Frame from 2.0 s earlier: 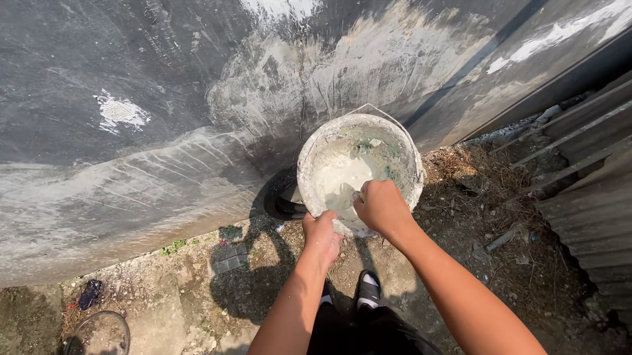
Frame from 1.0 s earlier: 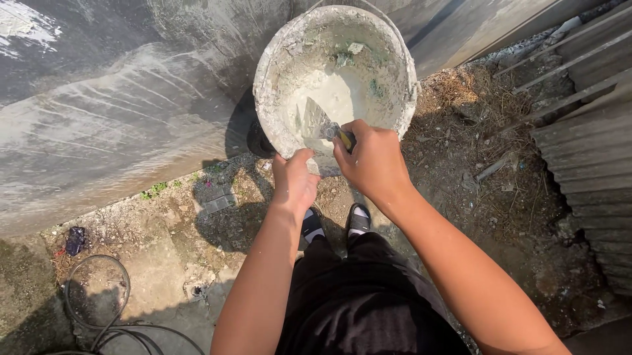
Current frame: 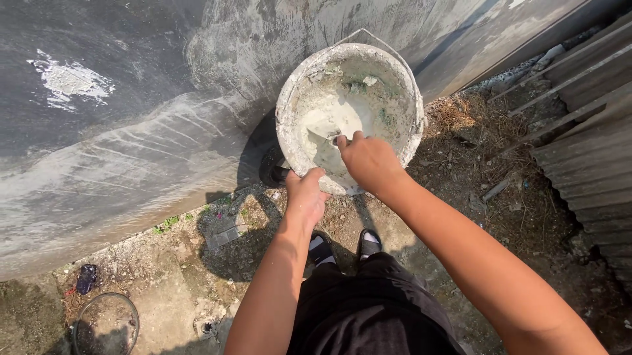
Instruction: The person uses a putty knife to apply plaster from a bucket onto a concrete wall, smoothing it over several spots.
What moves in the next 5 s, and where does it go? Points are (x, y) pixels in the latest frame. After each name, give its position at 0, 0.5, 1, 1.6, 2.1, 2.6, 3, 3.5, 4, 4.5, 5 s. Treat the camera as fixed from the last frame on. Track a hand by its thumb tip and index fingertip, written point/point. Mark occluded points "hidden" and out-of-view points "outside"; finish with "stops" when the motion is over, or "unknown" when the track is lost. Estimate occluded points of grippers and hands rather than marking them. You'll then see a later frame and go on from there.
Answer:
plaster-coated bucket: (350, 117) (359, 129) (355, 136) (361, 139) (360, 140) (363, 144) (361, 140) (356, 136) (358, 131) (350, 129) (351, 119)
putty knife: (333, 137) (347, 125) (360, 154) (348, 157) (353, 149) (349, 152) (358, 147) (373, 139) (388, 126) (387, 86) (386, 91)
left hand: (322, 170)/(315, 157) (327, 172)/(320, 159) (327, 177)/(320, 162) (331, 176)/(326, 161) (332, 177)/(327, 165) (333, 176)/(328, 163) (330, 173)/(324, 161) (328, 165)/(321, 151) (329, 162)/(322, 146) (325, 162)/(315, 152) (325, 155)/(316, 145)
right hand: (358, 152)/(349, 135) (362, 136)/(358, 124) (387, 162)/(372, 156) (360, 167)/(365, 163) (363, 160)/(366, 152) (358, 161)/(360, 158) (373, 155)/(368, 161) (387, 153)/(391, 159) (407, 137)/(406, 140) (417, 102)/(404, 117) (410, 101)/(412, 98)

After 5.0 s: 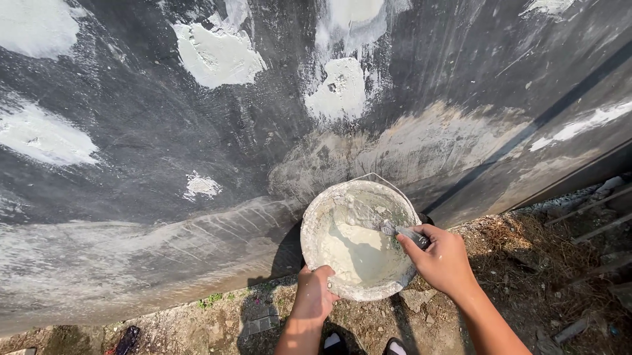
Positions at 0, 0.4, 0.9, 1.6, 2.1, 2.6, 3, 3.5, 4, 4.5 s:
plaster-coated bucket: (360, 240) (365, 239) (367, 236) (374, 239) (374, 234) (375, 251) (373, 252) (369, 253) (370, 252) (373, 232)
putty knife: (383, 226) (377, 236) (408, 239) (414, 246) (416, 244) (414, 244) (411, 238) (403, 238) (408, 237) (396, 233)
left hand: (333, 268)/(329, 257) (335, 264)/(331, 253) (335, 261)/(333, 249) (336, 253)/(334, 248) (340, 206)/(326, 184) (340, 229)/(345, 215) (329, 229)/(339, 219) (329, 223)/(327, 213) (327, 224)/(334, 218) (328, 217)/(338, 210)
right hand: (401, 238)/(407, 234) (384, 242)/(397, 231) (398, 235)/(417, 233) (409, 241)/(416, 246) (407, 236)/(419, 240) (406, 242)/(417, 240) (401, 238)/(416, 227) (393, 240)/(411, 227) (395, 238)/(409, 229) (389, 239)/(404, 226)

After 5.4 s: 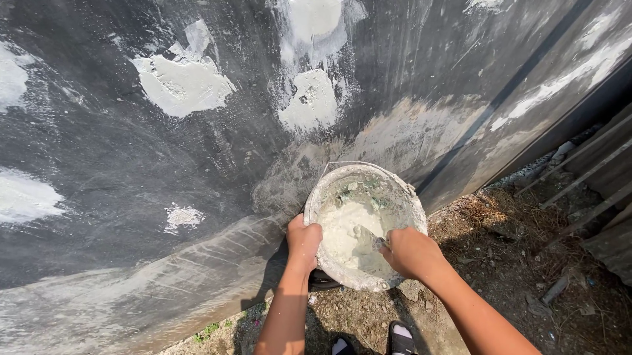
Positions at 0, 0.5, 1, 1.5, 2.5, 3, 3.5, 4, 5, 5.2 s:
plaster-coated bucket: (365, 227) (364, 229) (362, 230) (362, 231) (354, 232) (353, 236) (352, 242) (350, 248) (351, 255) (351, 254)
putty knife: (376, 242) (364, 252) (374, 237) (378, 232) (358, 165) (335, 126) (331, 128) (322, 145) (318, 137) (320, 141)
left hand: (317, 229)/(323, 215) (318, 230)/(321, 220) (318, 236)/(321, 224) (319, 237)/(322, 226) (316, 245)/(317, 239) (314, 254)/(313, 243) (313, 258)/(312, 246) (312, 266)/(314, 253) stops
right hand: (382, 247)/(396, 247) (378, 254)/(382, 250) (390, 244)/(392, 242) (393, 244)/(396, 238) (376, 196)/(376, 191) (351, 149)/(355, 143) (347, 148)/(357, 136) (350, 145)/(350, 138) (345, 145)/(338, 143) (343, 149)/(338, 150)

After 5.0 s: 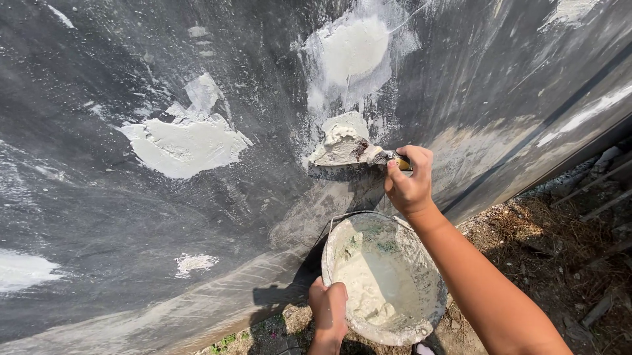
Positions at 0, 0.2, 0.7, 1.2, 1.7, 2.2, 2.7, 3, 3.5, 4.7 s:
plaster-coated bucket: (383, 278) (384, 277) (384, 278) (384, 284) (386, 287) stops
putty knife: (365, 154) (366, 157) (359, 157) (370, 158) (360, 153) (362, 154) (368, 164) (356, 153) (352, 151) (365, 162)
left hand: (341, 293)/(343, 275) (342, 291)/(343, 272) (342, 289)/(343, 274) (343, 295)/(344, 278) (345, 295)/(344, 280) (343, 297)/(343, 281) (344, 300)/(342, 287) (345, 299)/(345, 286) (348, 297)/(348, 287) (347, 305)/(344, 291)
right hand: (393, 164)/(390, 165) (391, 168)/(387, 172) (391, 166)/(388, 167) (398, 170)/(400, 178) (381, 166)/(380, 167) (382, 171)/(382, 170) (386, 181)/(385, 176) (377, 170)/(376, 170) (379, 168)/(378, 168) (383, 178)/(384, 180)

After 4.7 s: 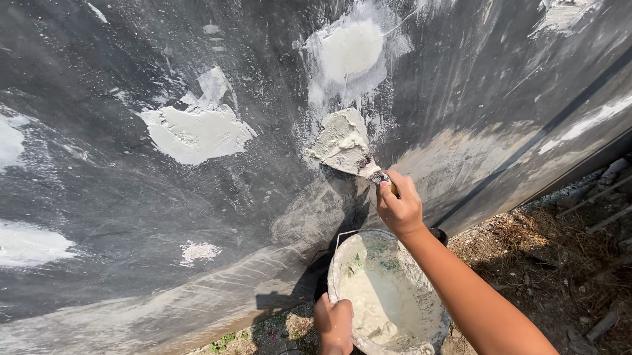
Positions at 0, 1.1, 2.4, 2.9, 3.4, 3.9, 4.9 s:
plaster-coated bucket: (389, 295) (378, 288) (391, 279) (389, 280) (387, 275) stops
putty knife: (364, 167) (391, 267) (385, 264) (374, 276) (372, 283) (375, 278) (371, 290)
left hand: (348, 310)/(345, 296) (335, 300)/(335, 292) (348, 301)/(348, 286) (348, 299)/(346, 283) (345, 300)/(342, 285) (346, 296)/(344, 282) (346, 290)/(343, 275)
right hand: (383, 183)/(382, 184) (410, 278)/(412, 282) (396, 284)/(400, 271) (385, 294)/(392, 287) (382, 295)/(392, 291) (387, 289)/(398, 292) (384, 301)/(391, 299)

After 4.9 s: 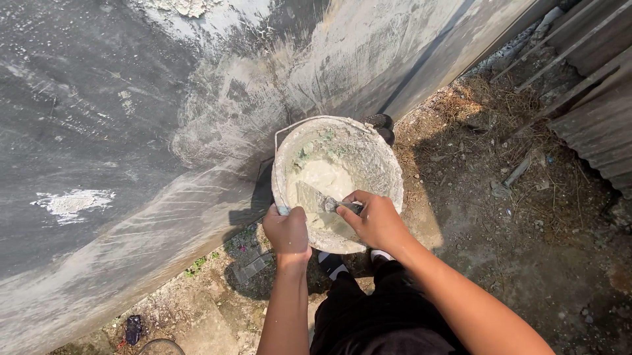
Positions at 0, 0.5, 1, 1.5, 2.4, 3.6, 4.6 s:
plaster-coated bucket: (338, 184) (334, 184) (339, 184) (343, 192) (341, 190) (339, 196) (340, 197)
putty knife: (325, 203) (348, 181) (355, 176) (313, 98) (267, 92) (286, 70) (272, 53)
left hand: (301, 210)/(296, 195) (297, 211)/(293, 200) (301, 206)/(298, 188) (304, 210)/(301, 198) (303, 212)/(302, 204) (304, 222)/(299, 213) (304, 221)/(301, 213)
right hand: (340, 211)/(347, 206) (369, 192)/(368, 190) (381, 187)/(381, 184) (322, 144)/(340, 134) (305, 128)/(281, 96) (309, 106)/(295, 76) (306, 107)/(294, 70)

